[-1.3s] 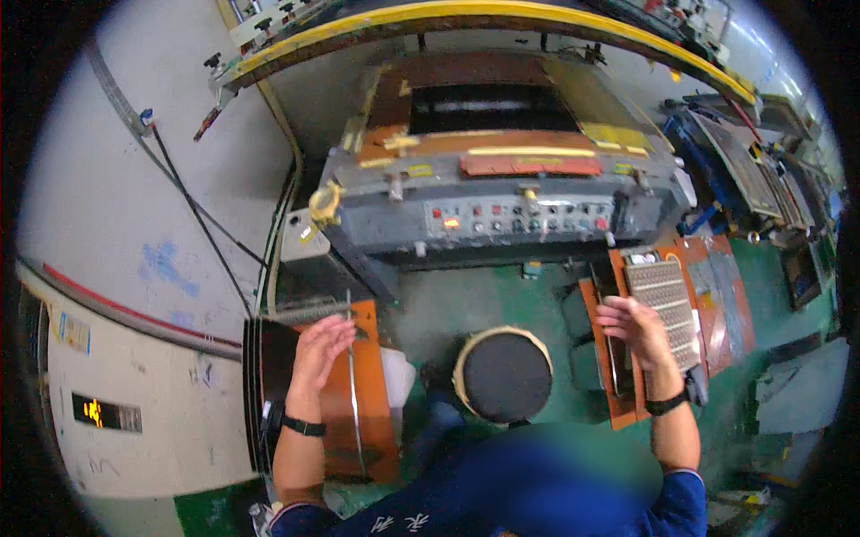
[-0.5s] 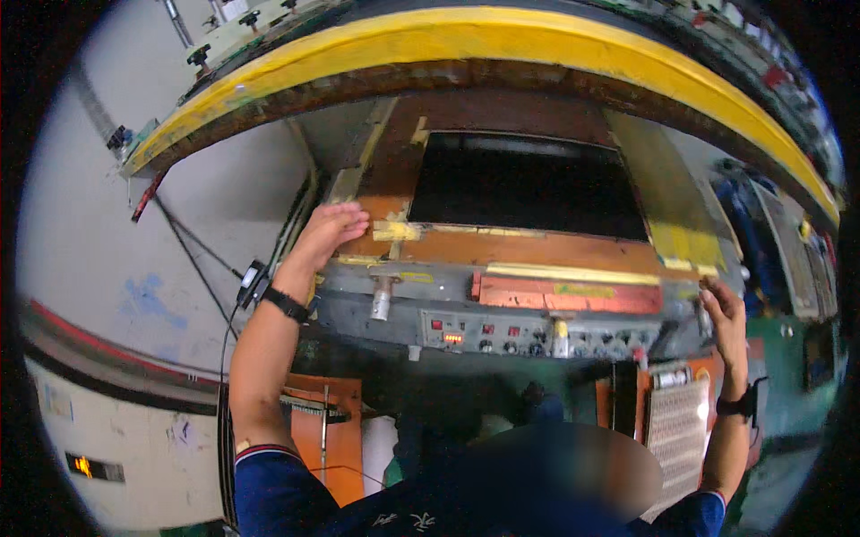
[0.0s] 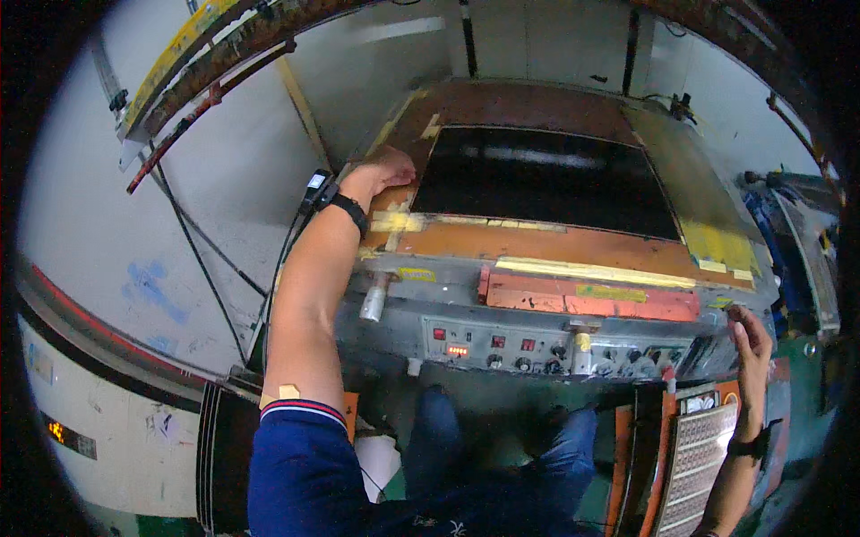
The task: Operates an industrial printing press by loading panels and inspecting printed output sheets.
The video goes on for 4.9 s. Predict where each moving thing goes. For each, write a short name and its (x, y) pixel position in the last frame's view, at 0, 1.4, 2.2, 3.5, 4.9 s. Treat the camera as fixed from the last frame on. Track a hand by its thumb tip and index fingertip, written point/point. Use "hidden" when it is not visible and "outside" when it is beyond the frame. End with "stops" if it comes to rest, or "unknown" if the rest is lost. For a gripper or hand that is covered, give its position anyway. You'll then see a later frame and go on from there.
black-coated circuit panel: (540, 177) (543, 209) (542, 324) (558, 170) (549, 171)
left hand: (412, 165)/(414, 166) (339, 212)/(349, 211) (230, 268)/(257, 239) (431, 179)/(437, 151) (423, 180)/(426, 150)
right hand: (737, 327)/(737, 309) (751, 210)/(716, 194) (755, 368)/(750, 318) (709, 182)/(701, 178) (699, 184)/(691, 182)

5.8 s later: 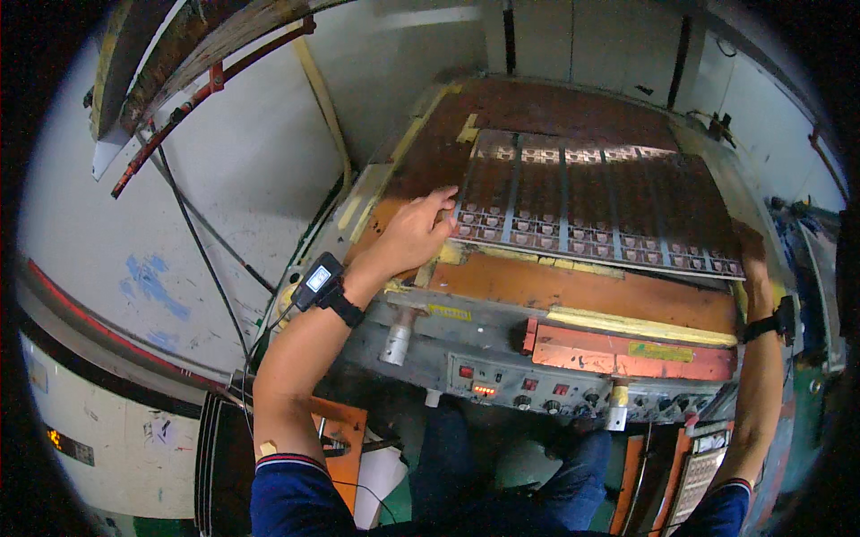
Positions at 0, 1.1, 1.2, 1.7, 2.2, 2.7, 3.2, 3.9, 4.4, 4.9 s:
copper patterned circuit panel: (700, 483) (700, 483) (700, 483) (700, 483) (708, 536) outside (709, 525) (710, 522) stops
left hand: (449, 220)/(449, 189) (423, 448)/(437, 416) (435, 462)/(451, 433) (451, 470)/(474, 448) (492, 477)/(519, 460) (557, 512)/(583, 496) (538, 490)/(559, 472) (527, 485)/(548, 467) (521, 491)/(542, 474) (523, 485)/(544, 466)
right hand: (737, 230)/(729, 227) (653, 495)/(659, 485) (667, 488)/(676, 479) (682, 467)/(690, 452) (672, 495)/(683, 478) (678, 489)/(684, 483) (672, 484)/(691, 474) (674, 482)/(690, 468) stops

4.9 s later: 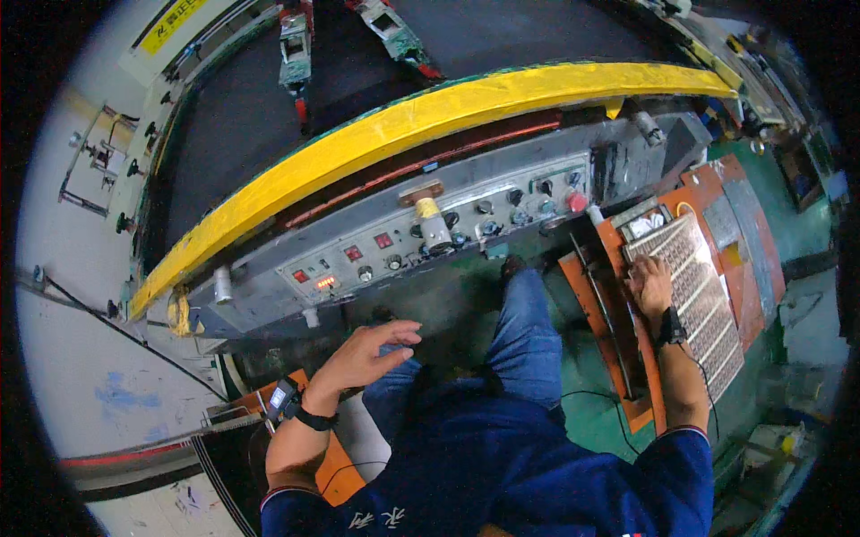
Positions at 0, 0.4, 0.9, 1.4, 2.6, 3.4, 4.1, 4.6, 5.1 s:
copper patterned circuit panel: (688, 302) (689, 304) (691, 304) (692, 302) (692, 300) (683, 307) (676, 313) stops
left hand: (406, 354)/(417, 325) (402, 356)/(411, 328) (404, 359)/(412, 329) (404, 355)/(412, 326) (389, 356)/(398, 329) (384, 356)/(393, 330) (418, 350)/(433, 323) (415, 352)/(430, 325) (521, 328)/(537, 310)
right hand: (631, 279)/(636, 260) (635, 288)/(640, 273) (627, 280)/(634, 267) (631, 283)/(639, 276) (665, 151)/(658, 117) (726, 321)/(738, 311) (693, 424)/(686, 430) (690, 422)/(687, 428) (677, 431)/(678, 436)

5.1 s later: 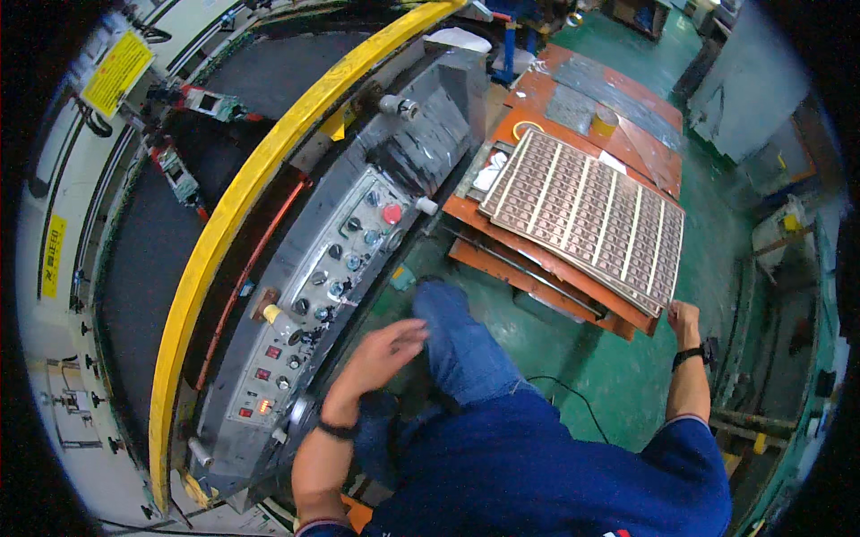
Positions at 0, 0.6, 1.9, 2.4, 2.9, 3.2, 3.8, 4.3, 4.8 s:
black-coated circuit panel: hidden hidden hidden (149, 269) (149, 269) (149, 269) (178, 244) (170, 248) (142, 432)
copper patterned circuit panel: (591, 217) (592, 219) (731, 146) (553, 207) (254, 323) (414, 22) (419, 14) (423, 8) (282, 53)
left hand: (415, 350)/(420, 325) (504, 228)/(498, 218) (542, 289)/(542, 228) (394, 363)/(411, 330) (209, 423)/(211, 401) (149, 406)/(151, 393) (131, 352)/(133, 349) (120, 352)/(122, 346) outside
right hand: (671, 308)/(675, 311) (673, 306)/(671, 312) (766, 269)/(770, 247) (725, 254)/(714, 241) (563, 136)/(541, 134) (646, 42)/(622, 37) unknown

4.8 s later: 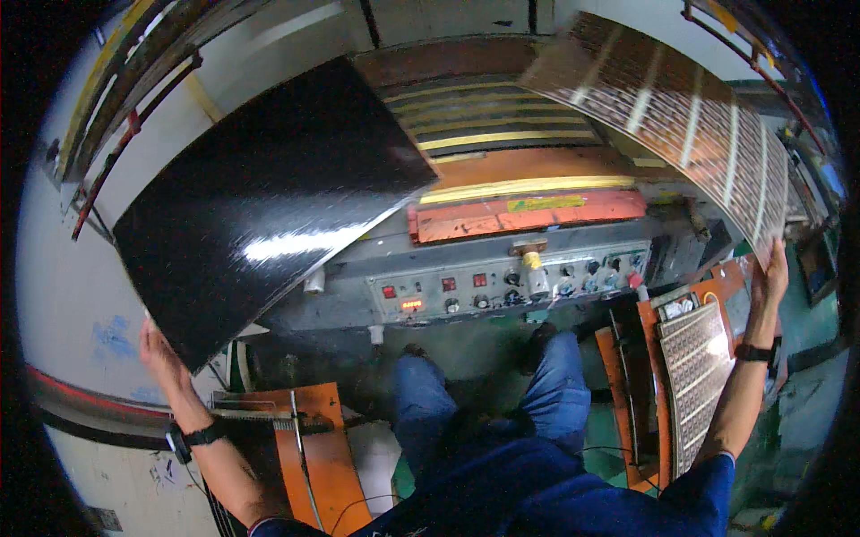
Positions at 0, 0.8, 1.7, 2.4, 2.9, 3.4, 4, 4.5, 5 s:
black-coated circuit panel: (275, 201) (200, 255) (203, 256) (202, 257) (204, 257) (204, 256) (188, 263) (169, 290) (210, 365)
copper patterned circuit panel: (679, 121) (451, 113) (452, 119) (448, 117) (443, 115) (440, 114) (414, 122) stops
left hand: (150, 321)/(153, 312) (124, 392)/(125, 384) (126, 392)/(126, 383) (126, 392)/(127, 383) (130, 392)/(131, 387) (131, 393)/(132, 386) (134, 397)/(135, 389) (151, 432)/(149, 424) (186, 493)/(183, 470)
right hand: (774, 243)/(768, 228) (612, 107)/(609, 111) (611, 114)/(606, 116) (614, 119)/(606, 118) (602, 109)/(602, 112) (600, 107)/(608, 117) (526, 108)/(523, 106) (283, 143)/(274, 165) (389, 274)/(351, 255)

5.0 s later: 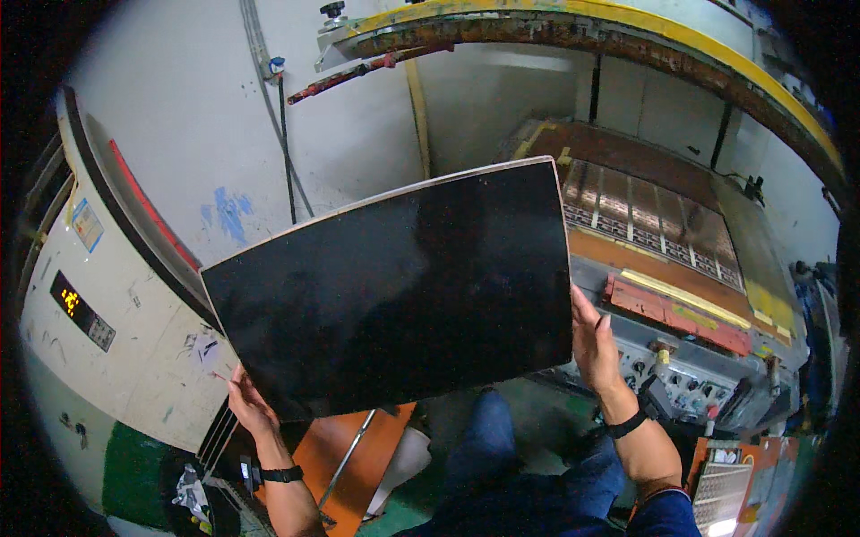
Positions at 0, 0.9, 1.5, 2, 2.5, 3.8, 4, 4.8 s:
black-coated circuit panel: (400, 298) (302, 380) (253, 417) (244, 412) (210, 385) (240, 400) (242, 400) (291, 410)
left hand: (226, 383)/(240, 362) (207, 480)/(204, 468) (175, 494)/(181, 482) (179, 499)/(180, 483) (181, 497)/(161, 475) (223, 506)/(196, 491) (225, 508)/(198, 490) (238, 451)/(228, 435)
right hand: (607, 312)/(570, 284) (497, 350)/(457, 313) (388, 300)/(369, 307) (375, 304)/(358, 308) (336, 299)/(334, 273) (312, 337)/(285, 317) (317, 341)/(289, 320) (427, 396)/(415, 381)

